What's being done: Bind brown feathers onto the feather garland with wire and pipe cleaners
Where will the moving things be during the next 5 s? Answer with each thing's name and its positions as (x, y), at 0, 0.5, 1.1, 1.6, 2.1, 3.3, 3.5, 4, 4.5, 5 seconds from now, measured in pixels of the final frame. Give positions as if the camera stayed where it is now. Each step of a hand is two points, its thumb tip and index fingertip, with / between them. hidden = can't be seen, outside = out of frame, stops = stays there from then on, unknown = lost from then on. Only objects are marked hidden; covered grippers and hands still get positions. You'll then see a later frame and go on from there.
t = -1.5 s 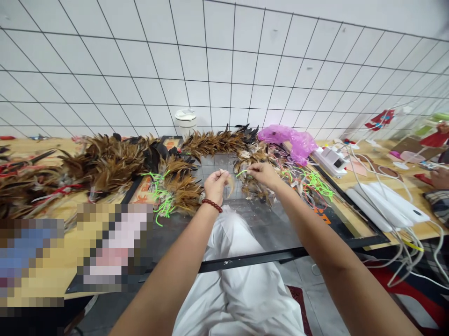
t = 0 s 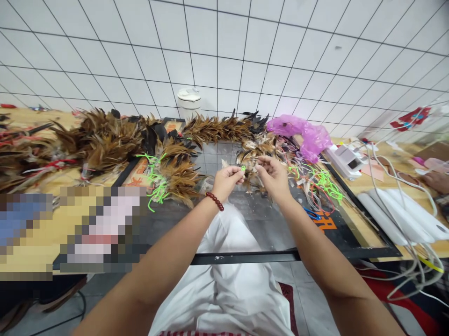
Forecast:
left hand: (248, 171)/(244, 172) (248, 176)/(248, 174) (243, 177)/(246, 175) (241, 173)/(245, 174) (244, 174)/(246, 176) (248, 172)/(247, 173) (244, 169)/(244, 169) (243, 167)/(238, 171) (233, 164)/(229, 167) (246, 169)/(240, 171)
right hand: (255, 166)/(255, 162) (252, 174)/(246, 173) (253, 176)/(249, 178) (256, 172)/(255, 172) (250, 174)/(250, 176) (258, 164)/(260, 171) (257, 164)/(259, 171) (256, 165)/(253, 162) (256, 175)/(260, 182) (290, 200)/(291, 189)

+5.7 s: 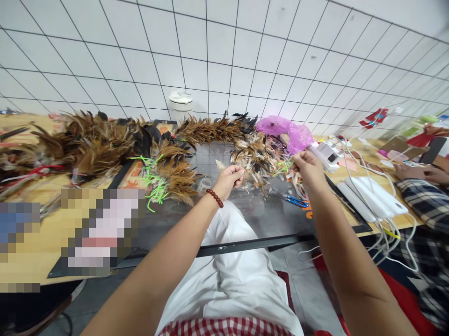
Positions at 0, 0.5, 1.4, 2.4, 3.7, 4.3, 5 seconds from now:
left hand: (247, 171)/(243, 174) (243, 168)/(239, 171) (247, 170)/(246, 172) (251, 174)/(250, 181) (243, 167)/(242, 169) (252, 174)/(252, 177) (253, 172)/(250, 176)
right hand: (291, 157)/(293, 161) (268, 176)/(271, 178) (244, 177)/(246, 181) (250, 173)/(248, 176) (259, 171)/(252, 171) (255, 173)/(247, 167) (254, 175)/(244, 169)

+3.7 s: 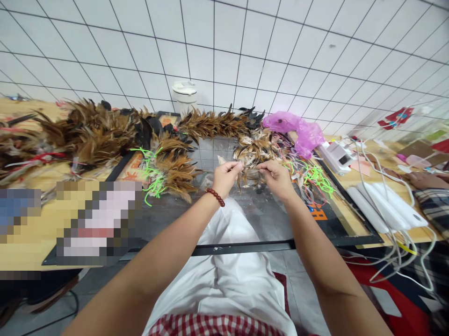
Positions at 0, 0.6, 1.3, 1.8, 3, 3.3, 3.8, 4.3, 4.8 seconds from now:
left hand: (245, 164)/(244, 167) (254, 172)/(254, 176) (255, 170)/(252, 174) (252, 169)/(251, 170) (244, 162)/(242, 164) (247, 166)/(246, 167) (249, 168)/(247, 171) (252, 170)/(251, 173) (251, 173)/(252, 177)
right hand: (262, 170)/(255, 169) (257, 172)/(249, 165) (257, 173)/(246, 167) (263, 168)/(260, 169) (258, 169)/(259, 173) (246, 173)/(250, 178) (245, 179)/(245, 183) (253, 170)/(251, 173) (254, 170)/(252, 173)

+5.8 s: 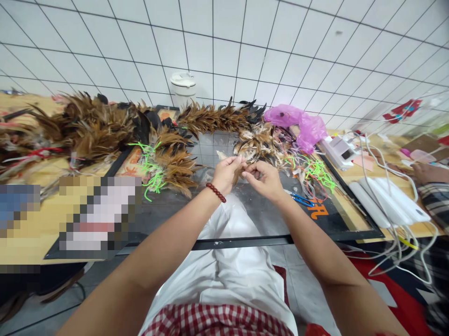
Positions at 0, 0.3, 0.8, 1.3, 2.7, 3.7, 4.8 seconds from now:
left hand: (245, 156)/(244, 161) (252, 161)/(249, 165) (255, 164)/(253, 170) (245, 156)/(244, 163) (250, 159)/(250, 164) (254, 164)/(252, 171) (248, 161)/(248, 166)
right hand: (246, 172)/(248, 173) (255, 161)/(255, 161) (252, 164)/(253, 167) (252, 171)/(252, 164) (250, 169)/(247, 169) (254, 164)/(254, 166) (248, 174)/(254, 170)

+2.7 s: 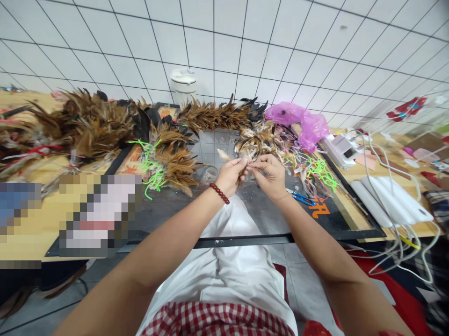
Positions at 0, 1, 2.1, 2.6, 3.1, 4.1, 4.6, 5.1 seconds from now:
left hand: (252, 157)/(251, 163) (255, 163)/(253, 169) (249, 160)/(249, 164) (251, 160)/(249, 164) (251, 160)/(248, 164) (258, 164)/(255, 169) (260, 169)/(256, 176) (252, 166)/(254, 170)
right hand: (251, 167)/(248, 167) (256, 162)/(255, 164) (249, 172)/(255, 169) (253, 165)/(255, 170) (251, 164)/(253, 163) (260, 158)/(260, 160) (256, 165)/(257, 167) (267, 191)/(268, 188)

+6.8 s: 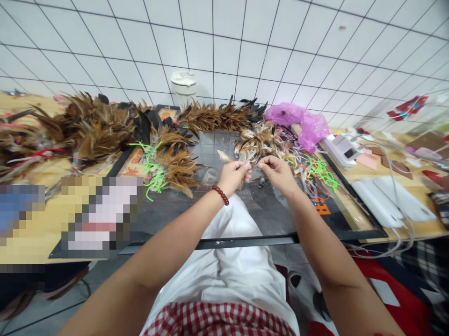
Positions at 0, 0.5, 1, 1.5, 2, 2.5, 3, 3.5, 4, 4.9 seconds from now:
small brown feather bunch: (236, 166) (236, 166) (237, 165) (236, 157) (232, 153) (227, 150) (232, 155) (234, 155) (233, 154) (231, 150)
left hand: (251, 165)/(251, 169) (254, 166)/(254, 171) (253, 168)/(251, 174) (249, 152)/(247, 158) (240, 144)/(239, 150) (234, 138)/(232, 145) (244, 152)/(246, 157) (243, 153)/(244, 158) (241, 149)/(242, 155) (235, 145)/(237, 149)
right hand: (258, 164)/(258, 167) (255, 167)/(253, 169) (252, 164)/(250, 164) (250, 150)/(247, 154) (243, 164)/(245, 163) (257, 152)/(257, 154) (246, 159)/(247, 163) (245, 159)/(247, 157) (248, 156)/(247, 158) (256, 180)/(255, 181)

